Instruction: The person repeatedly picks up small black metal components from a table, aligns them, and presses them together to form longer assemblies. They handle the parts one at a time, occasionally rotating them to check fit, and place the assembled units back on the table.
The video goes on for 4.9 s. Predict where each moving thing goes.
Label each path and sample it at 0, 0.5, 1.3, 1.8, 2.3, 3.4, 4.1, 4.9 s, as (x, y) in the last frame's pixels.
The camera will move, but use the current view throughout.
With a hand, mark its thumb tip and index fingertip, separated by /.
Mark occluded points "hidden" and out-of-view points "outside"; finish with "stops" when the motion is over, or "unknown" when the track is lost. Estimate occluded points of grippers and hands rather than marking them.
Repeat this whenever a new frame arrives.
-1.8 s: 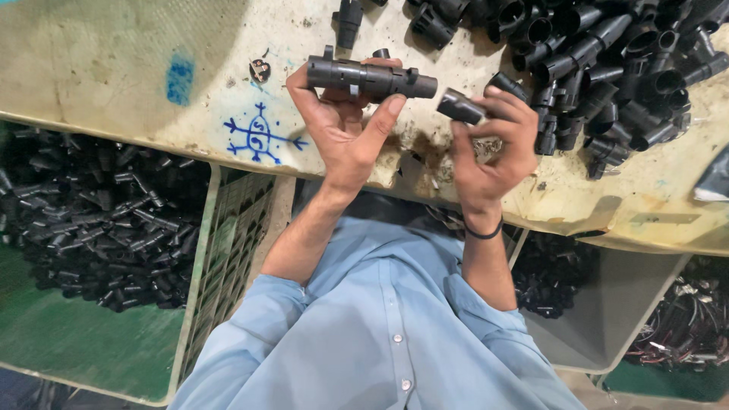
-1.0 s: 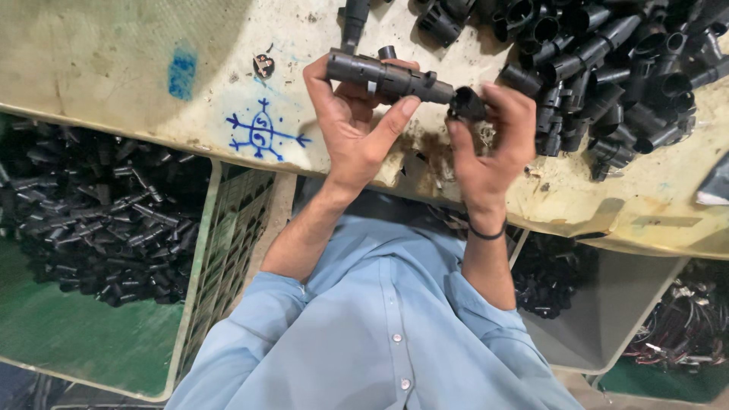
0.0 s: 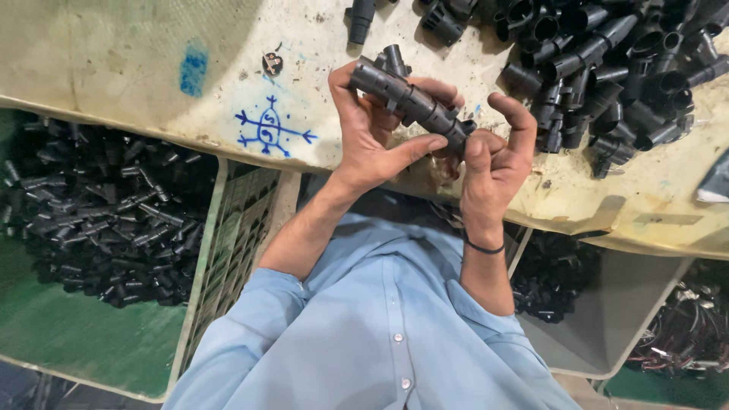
long black tube assembly: (408, 102) (295, 165) (446, 201) (440, 210) (408, 205) hidden hidden hidden
black tapered sleeve: (465, 139) (380, 184) (505, 212) (505, 224) (475, 203) (455, 125) (464, 198) (429, 214)
short black tube with tab: (394, 59) (394, 59) (394, 59) (394, 59) (394, 59) (358, 36) (435, 186) (397, 202)
left hand: (442, 140)/(383, 76) (342, 179)/(261, 151) (389, 199)/(373, 141) (382, 203)/(375, 128) (337, 215)/(337, 180) (369, 49)/(362, 16) (421, 205)/(421, 169) (367, 211)/(370, 191)
right hand: (475, 141)/(501, 106) (394, 174)/(398, 122) (471, 216)/(503, 212) (487, 233)/(524, 210) (462, 222)/(470, 191) (455, 135)/(477, 123) (460, 208)/(476, 192) (438, 207)/(433, 200)

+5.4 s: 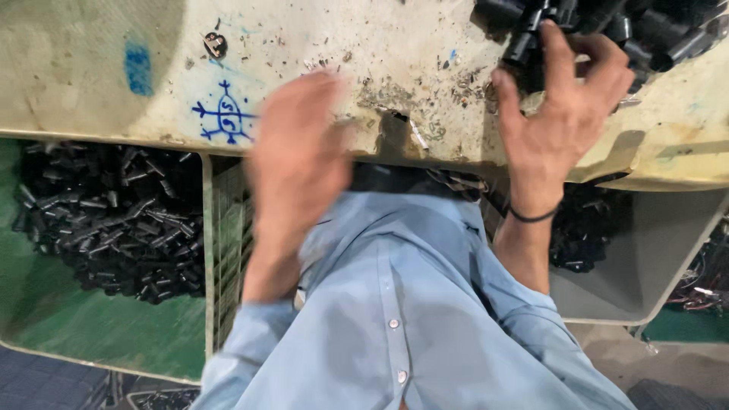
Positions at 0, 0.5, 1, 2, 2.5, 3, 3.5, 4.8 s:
short black tube with tab: hidden (500, 40) (417, 113) (420, 158) (350, 177) hidden hidden hidden
black tapered sleeve: hidden hidden (474, 108) (455, 164) (404, 179) hidden hidden hidden
short black tube with tab: hidden hidden (517, 28) (517, 28) (517, 28) (517, 28) (491, 68) (382, 173)
black tapered sleeve: hidden hidden (526, 73) (526, 73) (526, 73) (526, 73) (559, 126) (425, 173)
left hand: (347, 128)/(330, 91) (456, 48)/(494, 0) (397, 129)/(406, 91) (399, 168)/(415, 137) (340, 195)/(335, 155) (384, 96)/(372, 67) (470, 89)/(483, 48) (405, 180)/(415, 146)
right hand: (501, 77)/(551, 34) (529, 71)/(513, 16) (477, 114)/(493, 81) (472, 153)/(454, 168) (441, 166)/(424, 162) (517, 76)/(552, 40) (564, 147)/(595, 113) (435, 147)/(437, 174)

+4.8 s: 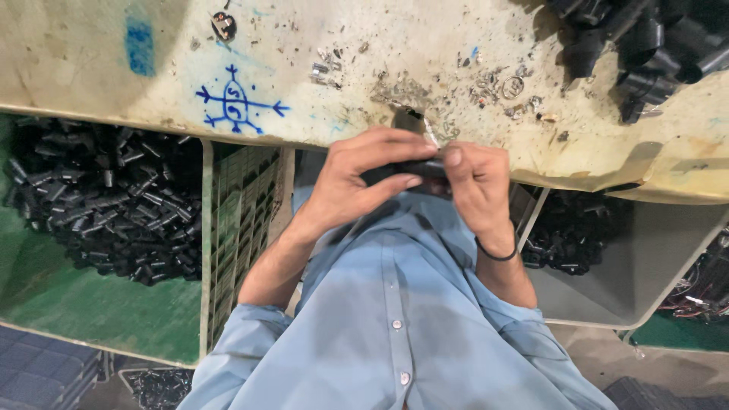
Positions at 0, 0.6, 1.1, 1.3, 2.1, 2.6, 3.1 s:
black tapered sleeve: hidden hidden (554, 6) (531, 93) (507, 91) (494, 81) (480, 80)
short black tube: hidden hidden hidden (387, 31) (323, 25) hidden hidden
short black tube with tab: hidden hidden hidden hidden outside outside (424, 51)
left hand: (415, 181)/(429, 147) (248, 113)/(217, 77) unknown
right hand: (448, 148)/(446, 174) (553, 23)/outside (526, 37)/outside (560, 72)/(562, 36) (487, 63)/(495, 45) (470, 77)/(508, 43) (461, 94)/(498, 62)

